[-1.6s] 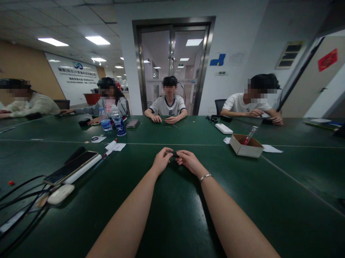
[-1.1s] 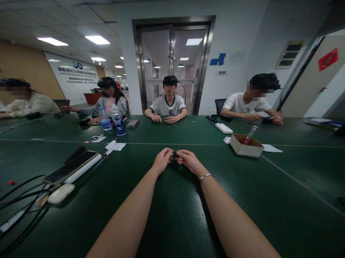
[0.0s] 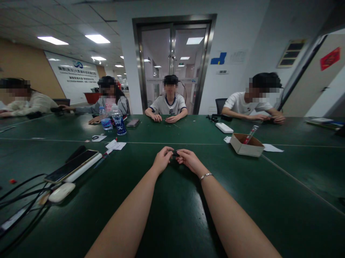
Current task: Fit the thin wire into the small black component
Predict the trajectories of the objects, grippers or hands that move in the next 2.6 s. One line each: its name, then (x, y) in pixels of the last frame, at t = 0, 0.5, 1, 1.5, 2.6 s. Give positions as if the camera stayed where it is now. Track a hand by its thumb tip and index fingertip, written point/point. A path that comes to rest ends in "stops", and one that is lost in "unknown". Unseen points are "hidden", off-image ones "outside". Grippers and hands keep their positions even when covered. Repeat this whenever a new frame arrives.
right hand: (176, 152)/(176, 152) (176, 152)/(176, 152) (176, 152)/(176, 152) (176, 154)/(176, 152) (172, 159)/(175, 154)

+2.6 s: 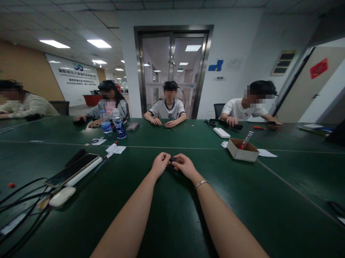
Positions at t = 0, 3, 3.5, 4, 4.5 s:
small black component with metal tip: (173, 159) hidden hidden (186, 163) (169, 157)
right hand: (171, 163)/(173, 159) (192, 175)/(189, 176) (177, 159)/(176, 158) (179, 154)/(179, 153) (170, 163)/(168, 156)

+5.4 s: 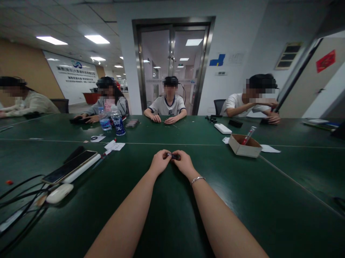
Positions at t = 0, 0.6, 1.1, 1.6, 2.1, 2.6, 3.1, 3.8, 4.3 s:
left hand: (170, 157)/(171, 154) (169, 157)/(170, 154) (170, 155)/(170, 156) (169, 152)/(169, 158) (169, 150)/(169, 159) (170, 153)/(170, 158) (170, 153)/(172, 151) (170, 156)/(174, 152) (172, 156)/(172, 150)
right hand: (174, 160)/(172, 155) (175, 157)/(172, 152) (175, 158)/(173, 151) (175, 158)/(173, 151) (174, 158)/(173, 151) (175, 155)/(174, 151) (174, 152)/(175, 151) (171, 160)/(171, 157) (171, 160)/(171, 157)

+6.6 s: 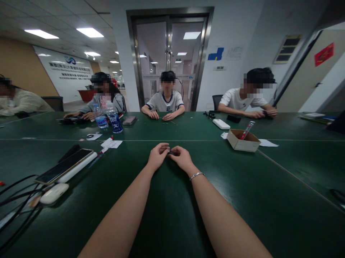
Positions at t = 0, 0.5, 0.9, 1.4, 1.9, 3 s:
left hand: (168, 150)/(169, 145) (171, 153)/(172, 148) (169, 150)/(170, 148) (167, 149)/(168, 152) (165, 146)/(165, 157) (166, 149)/(166, 145)
right hand: (169, 156)/(170, 153) (173, 148)/(173, 148) (172, 148)/(172, 149) (172, 152)/(171, 148) (170, 156)/(169, 150) (172, 155)/(171, 150)

